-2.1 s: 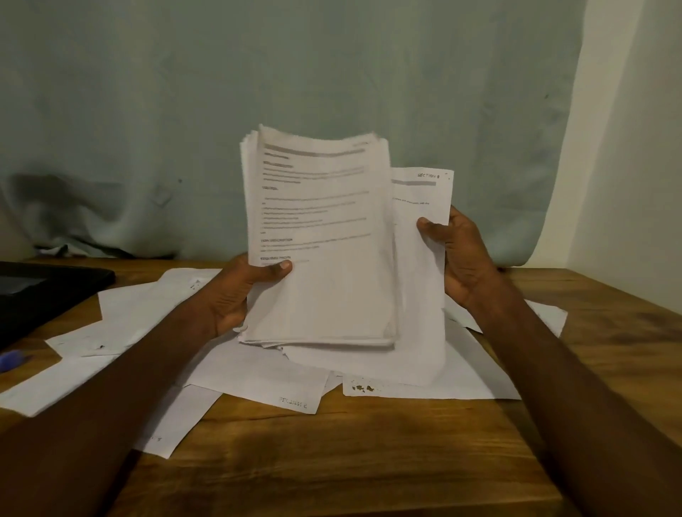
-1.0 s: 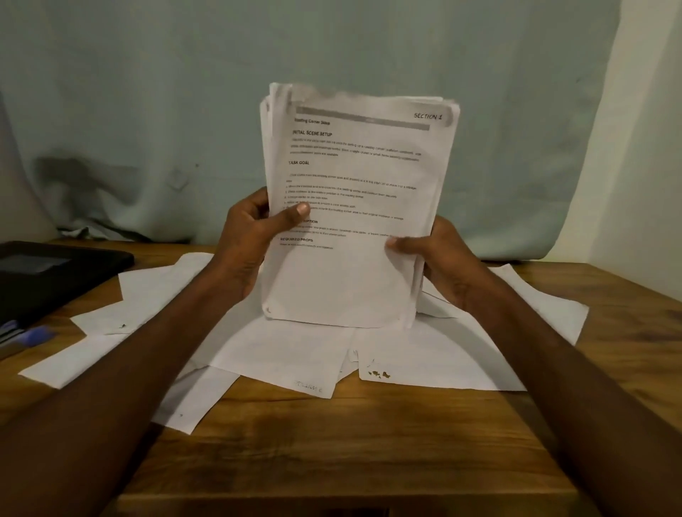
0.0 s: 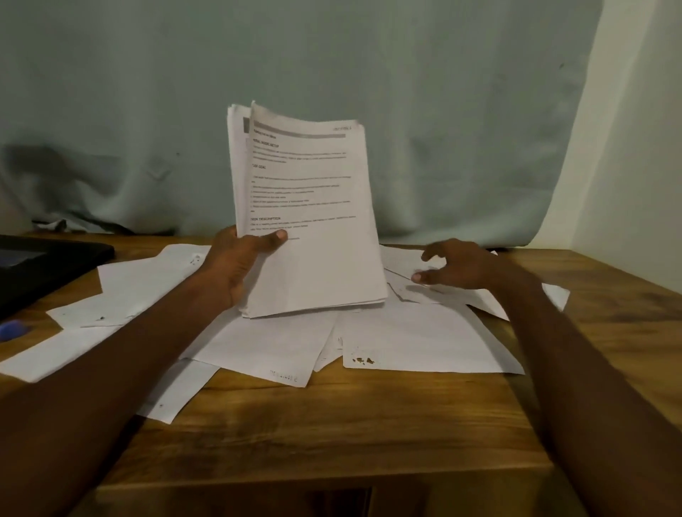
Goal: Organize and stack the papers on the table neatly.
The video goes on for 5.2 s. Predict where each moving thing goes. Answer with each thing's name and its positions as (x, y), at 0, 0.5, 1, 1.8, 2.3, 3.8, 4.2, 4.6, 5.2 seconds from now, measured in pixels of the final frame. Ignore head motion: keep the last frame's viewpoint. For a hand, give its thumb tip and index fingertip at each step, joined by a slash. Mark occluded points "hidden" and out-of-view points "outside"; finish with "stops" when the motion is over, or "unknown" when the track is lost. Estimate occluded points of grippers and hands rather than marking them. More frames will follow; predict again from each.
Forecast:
thick stack of printed papers: (305, 213) (308, 221) (291, 183) (331, 216) (337, 196) (384, 197) (394, 192) (395, 194) (354, 194)
printed paper sheet: (426, 269) (427, 272) (409, 193) hidden hidden hidden hidden hidden hidden
left hand: (288, 231)/(275, 217) (289, 236)/(279, 226) (279, 215)/(275, 192) (298, 222)/(294, 200) (308, 222)/(279, 170) (288, 254)/(287, 248) (285, 252)/(283, 251) (276, 237)/(281, 242) (306, 237)/(307, 224)
right hand: (411, 277)/(425, 260) (427, 295)/(433, 284) (463, 172)/(454, 170) (403, 174)/(379, 182) (396, 181)/(396, 171) (404, 203)/(415, 189) (412, 206)/(425, 188) (414, 205)/(428, 187) (386, 207)/(386, 195)

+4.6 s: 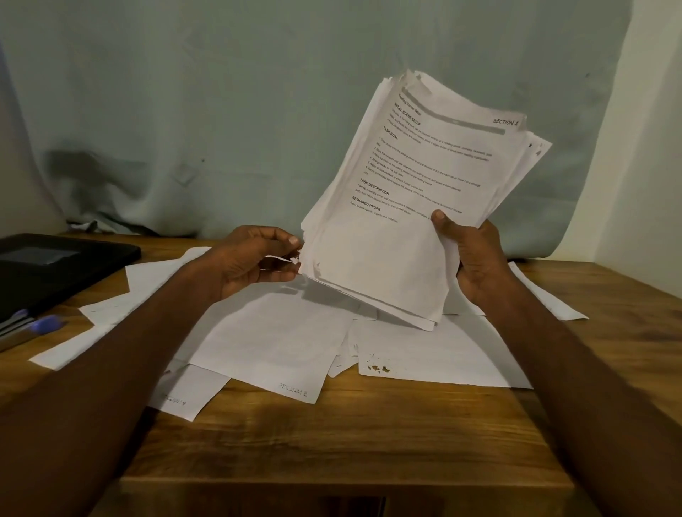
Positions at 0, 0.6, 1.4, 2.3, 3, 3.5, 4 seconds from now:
thick stack of printed papers: (413, 203) (373, 203) (373, 235) (347, 302) (350, 323) (358, 248) (409, 236)
left hand: (295, 243)/(300, 248) (325, 243)/(326, 231) (328, 246)/(337, 235) (282, 224)/(292, 234) (292, 226)/(293, 225) (328, 236)/(326, 219) (356, 322)/(349, 282)
right hand: (433, 214)/(448, 196) (405, 216)/(405, 204) (407, 219)/(404, 209) (371, 273)/(360, 257) (381, 249)/(366, 258) (404, 231)/(395, 224) (446, 289)/(445, 254)

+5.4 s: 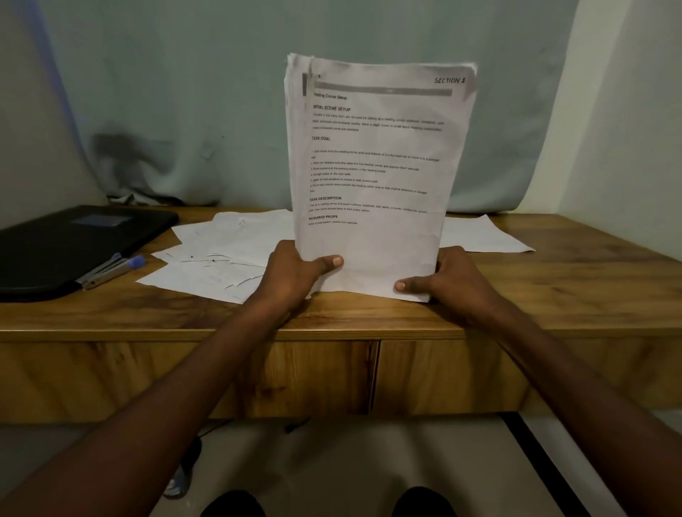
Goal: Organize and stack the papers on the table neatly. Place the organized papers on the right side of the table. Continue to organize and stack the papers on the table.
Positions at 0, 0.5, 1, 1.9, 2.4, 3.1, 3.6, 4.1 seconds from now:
thick stack of printed papers: (375, 179) (381, 189) (375, 182) (501, 190) (599, 226) (583, 228) (575, 226) (570, 223)
left hand: (340, 254)/(320, 234) (347, 257)/(333, 236) (337, 200)/(332, 184) (478, 201)/(467, 198) (515, 240)/(500, 234) (513, 240)/(501, 237) (519, 235)/(499, 236) (512, 215)/(499, 212)
right hand: (395, 284)/(403, 260) (413, 223)/(413, 210) (397, 223)/(403, 205) (536, 217)/(538, 215) (638, 234)/(656, 237) (630, 233)/(649, 235) (623, 222)/(651, 235) (605, 218)/(619, 213)

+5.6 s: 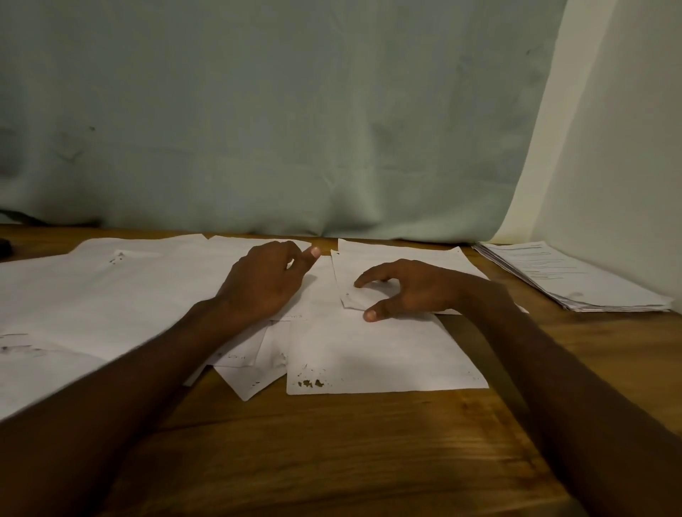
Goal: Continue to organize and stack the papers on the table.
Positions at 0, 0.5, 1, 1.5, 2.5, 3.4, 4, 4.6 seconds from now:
printed sheet with thin gray header: (405, 275) (365, 233) (342, 225) (384, 206) (400, 264) (390, 262) (375, 227) (367, 231)
left hand: (316, 245)/(301, 257) (310, 223)/(298, 225) (285, 214)/(289, 207) (288, 231)/(277, 218) (322, 294)/(317, 282) (313, 286)/(305, 259) (311, 271)/(304, 248) (301, 267)/(295, 242)
right hand: (357, 315)/(352, 285) (384, 211)/(376, 207) (406, 188)/(397, 184) (428, 195)/(421, 184) (385, 277)/(395, 272) (371, 277)/(383, 271) (391, 226)/(395, 235) (402, 225)/(405, 219)

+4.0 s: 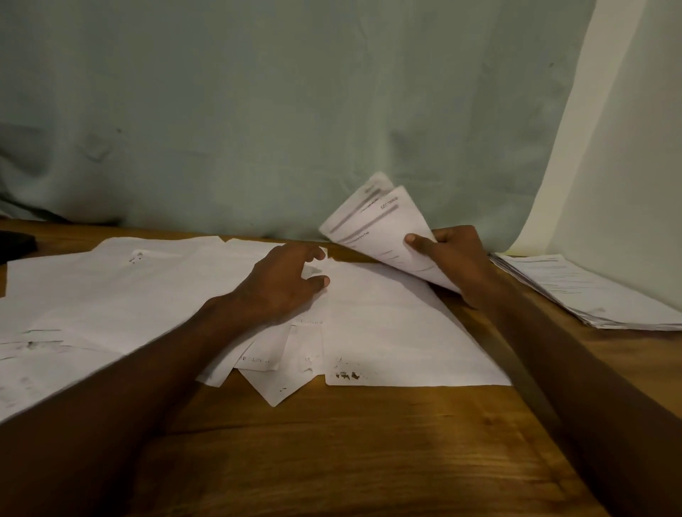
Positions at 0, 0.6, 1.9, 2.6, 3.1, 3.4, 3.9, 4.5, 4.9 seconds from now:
printed sheet with thin gray header: (392, 235) (384, 239) (437, 281) (437, 281) (437, 281) (437, 281) (437, 281) (437, 281) hidden
"Finalize Oil Bottle Refill" sheet: (139, 292) (139, 292) (139, 292) (241, 120) (192, 311) (160, 364) (182, 302) (314, 178) (392, 276)
left hand: (328, 277)/(321, 254) (318, 272)/(312, 247) (64, 277)/(72, 272) (150, 182)/(174, 199) (27, 152)/(107, 193) (142, 237)/(176, 249) (147, 233)/(162, 235) (194, 288)/(199, 264) (201, 348)/(231, 297)
right hand: (409, 234)/(413, 243) (420, 233)/(424, 228) (123, 351)/(152, 303) (302, 180)/(292, 155) (275, 224)/(255, 232) (258, 236)/(234, 255) (267, 225)/(256, 230) (309, 197)/(283, 168) (290, 275)/(309, 281)

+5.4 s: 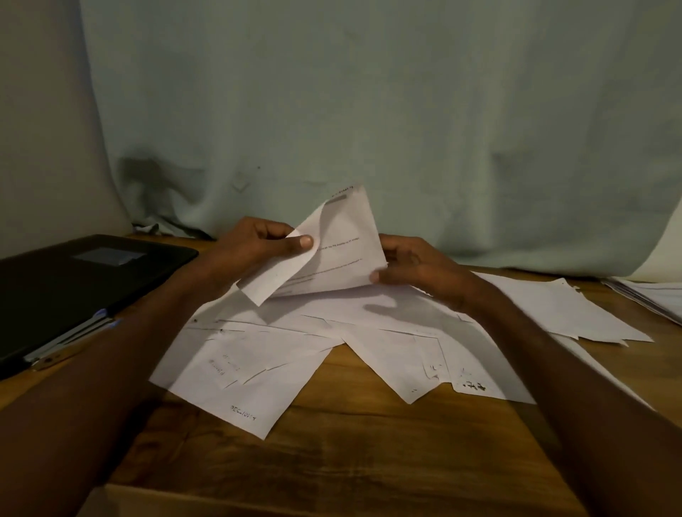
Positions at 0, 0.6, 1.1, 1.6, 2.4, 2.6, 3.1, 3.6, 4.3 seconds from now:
"Section 4" printed sheet: (325, 250) (338, 219) (380, 178) (444, 285) hidden hidden hidden hidden hidden
"Clean Glasses and Store in Case" sheet: (346, 309) (346, 309) (346, 309) (346, 309) (344, 253) (351, 235) (407, 168) (433, 275) (436, 286)
printed sheet with two dark bands: (392, 360) (392, 360) (392, 360) (392, 360) (392, 360) (392, 360) (392, 360) (392, 360) (370, 329)
left hand: (314, 239)/(302, 256) (274, 201)/(295, 209) (311, 248)/(310, 238) (340, 322)/(342, 293) (294, 225)/(295, 239) (267, 201)/(280, 214) (290, 265)/(291, 261) (359, 316)/(362, 293) (343, 298)/(341, 297)
right hand: (369, 278)/(354, 249) (384, 213)/(381, 215) (455, 199)/(440, 171) (422, 291)/(451, 291) (385, 257)/(379, 246) (390, 247)/(386, 238) (464, 217)/(443, 185) (428, 307)/(423, 295) (375, 284)/(366, 276)

